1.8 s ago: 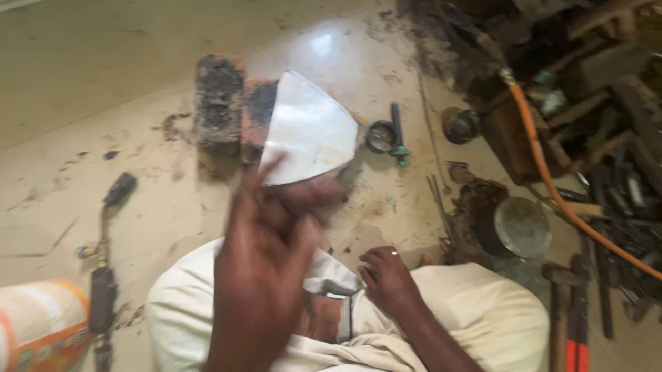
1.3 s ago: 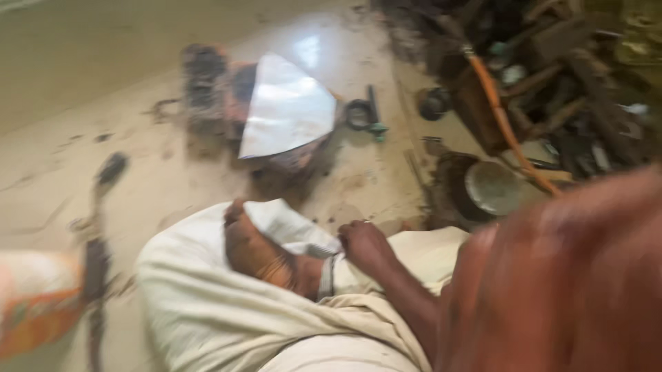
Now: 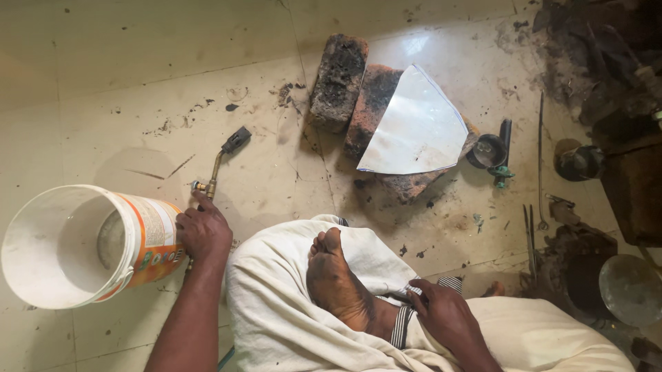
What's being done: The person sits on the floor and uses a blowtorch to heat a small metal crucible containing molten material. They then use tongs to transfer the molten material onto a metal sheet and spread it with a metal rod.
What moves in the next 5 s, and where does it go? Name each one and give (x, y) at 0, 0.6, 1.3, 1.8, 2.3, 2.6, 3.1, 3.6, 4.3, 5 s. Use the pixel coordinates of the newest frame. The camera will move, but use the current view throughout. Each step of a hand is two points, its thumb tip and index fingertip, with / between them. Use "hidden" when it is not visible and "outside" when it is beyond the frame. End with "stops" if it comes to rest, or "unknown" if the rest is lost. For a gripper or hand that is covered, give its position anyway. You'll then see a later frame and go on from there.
brass blowtorch with dark handle: (206, 205) (232, 224) (317, 274) (319, 277) (313, 279) (324, 274) (366, 281) hidden hidden (341, 279)
thin dark metal tongs: (531, 240) (531, 240) (521, 230) (528, 200) (520, 197) (524, 199) (531, 210) stops
left hand: (215, 217)/(191, 191) (252, 252)/(225, 186) (334, 284)/(333, 292) (317, 273)/(336, 290) (312, 278)/(330, 295) (322, 272)/(340, 291) (363, 255)/(372, 269) (351, 271)/(362, 285) (364, 282)/(379, 298) (334, 275)/(351, 291)
right hand: (410, 293)/(413, 283) (408, 296)/(410, 285) (521, 247)/(527, 242) (530, 211)/(535, 207) (527, 212)/(531, 206) (532, 210)/(538, 206) (281, 232)/(267, 218) (163, 214)/(169, 215) (98, 196)/(101, 196) (509, 140)/(513, 151)

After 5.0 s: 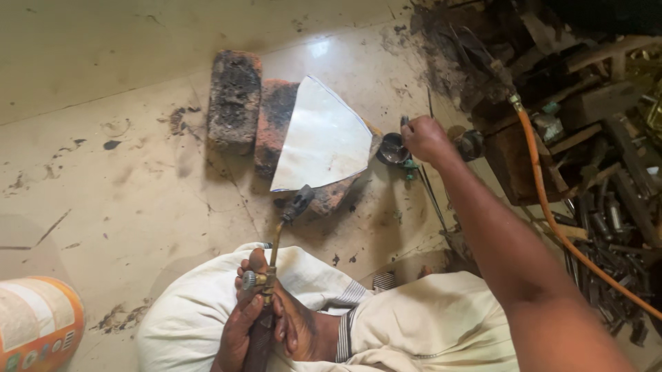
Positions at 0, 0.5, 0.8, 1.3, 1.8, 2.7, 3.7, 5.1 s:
brass blowtorch with dark handle: (267, 298) (256, 295) (260, 294) hidden hidden (293, 261) (297, 255) (285, 254)
black gas lighter with green grip: (408, 157) (408, 157) (404, 145) (392, 167) (425, 225) (377, 183) (353, 267) (353, 267)
left hand: (255, 298)/(277, 310) (243, 297)/(267, 312) (247, 299)/(268, 313) (294, 250)/(293, 240) (360, 243)/(358, 214) (298, 234)/(285, 241) (306, 223)/(288, 230) (276, 205)/(262, 226)
right hand: (401, 129)/(407, 138) (412, 129)/(405, 121) (403, 176)/(417, 152) (379, 172)/(388, 163) (430, 225)/(406, 218) (407, 167)/(381, 175) (309, 295)/(288, 272) (290, 304)/(270, 276)

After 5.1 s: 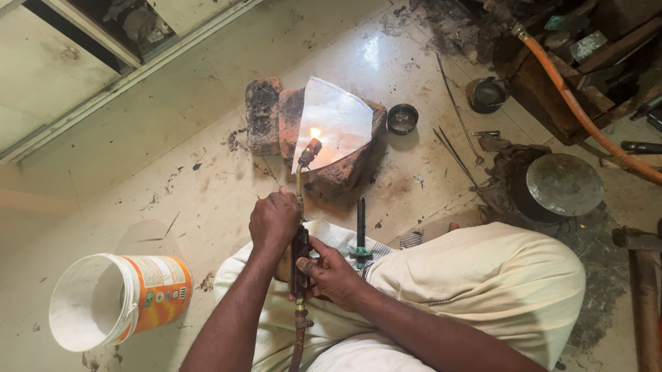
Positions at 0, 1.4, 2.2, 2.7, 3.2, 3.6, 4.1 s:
brass blowtorch with dark handle: (300, 225) (312, 236) (311, 239) (311, 241) (312, 242) (318, 236) (318, 236)
left hand: (285, 188)/(286, 207) (304, 197)/(304, 219) (300, 201)/(300, 219) (300, 203)/(299, 219) (307, 202)/(296, 219) (316, 208)/(304, 215) (314, 203)/(310, 220)
right hand: (299, 260)/(293, 243) (316, 264)/(307, 256) (313, 268)/(303, 257) (312, 269)/(302, 260) (314, 267)/(303, 256) (324, 255)/(313, 261) (324, 254)/(314, 260)

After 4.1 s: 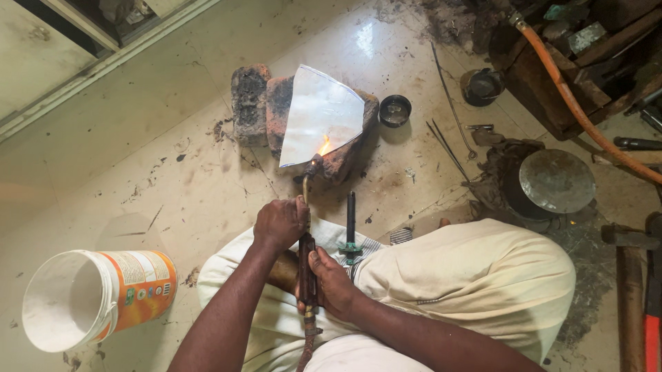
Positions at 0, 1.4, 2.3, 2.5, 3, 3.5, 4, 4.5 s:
brass blowtorch with dark handle: (306, 232) (311, 230) hidden hidden hidden (186, 290) (163, 307) (185, 315)
left hand: (302, 198)/(298, 215) (301, 196)/(297, 211) (353, 254)/(353, 254) (353, 257)/(352, 258) (363, 263)/(361, 266) (199, 292)/(208, 296) (177, 310)/(189, 312) (201, 323)/(208, 326)
right hand: (313, 251)/(301, 257) (316, 248)/(302, 250) (377, 274)/(357, 248) (431, 239)/(431, 204) (536, 304)/(530, 295) (341, 298)/(343, 287) (305, 288)/(308, 293) (365, 285)/(356, 267)

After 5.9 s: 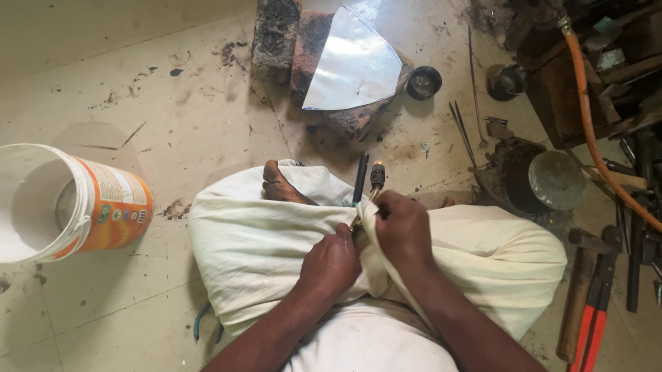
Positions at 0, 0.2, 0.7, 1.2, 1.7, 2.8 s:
brass blowtorch with dark handle: (350, 229) (350, 228) (353, 223) (355, 222) (354, 225) (311, 215)
left hand: (347, 247)/(341, 239) (345, 244)/(339, 237) (349, 236)/(344, 238) (349, 247)/(344, 230) (349, 247)/(342, 230) (320, 230)/(315, 214)
right hand: (371, 210)/(376, 207) (372, 234)/(363, 215) (345, 210)/(370, 222) (352, 208)/(367, 220) (353, 212)/(367, 218) (348, 268)/(355, 265)

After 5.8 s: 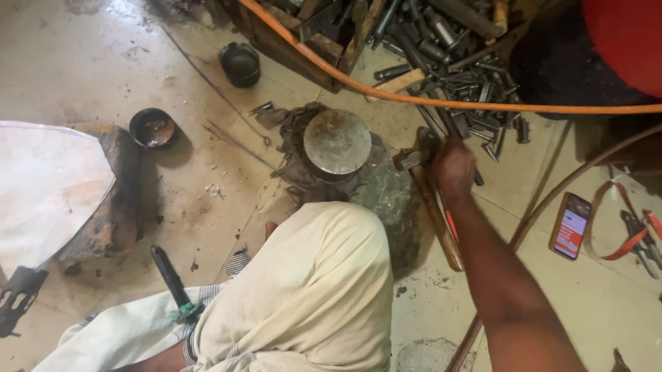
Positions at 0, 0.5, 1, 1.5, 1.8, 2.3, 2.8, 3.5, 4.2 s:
small dark metal crucible: (153, 129) (153, 129) (153, 129) (153, 129) (153, 129) (166, 132) (46, 178) outside outside
pointed steel tongs: hidden (423, 101) (450, 158) (209, 169) (173, 135) (182, 122) (70, 178) outside outside
right hand: (442, 144)/(443, 142) (426, 98)/(428, 99) (444, 156)/(438, 150) (227, 189)/(222, 171) (186, 135)/(171, 130) (188, 119)/(195, 123) (87, 180)/(71, 169) outside outside

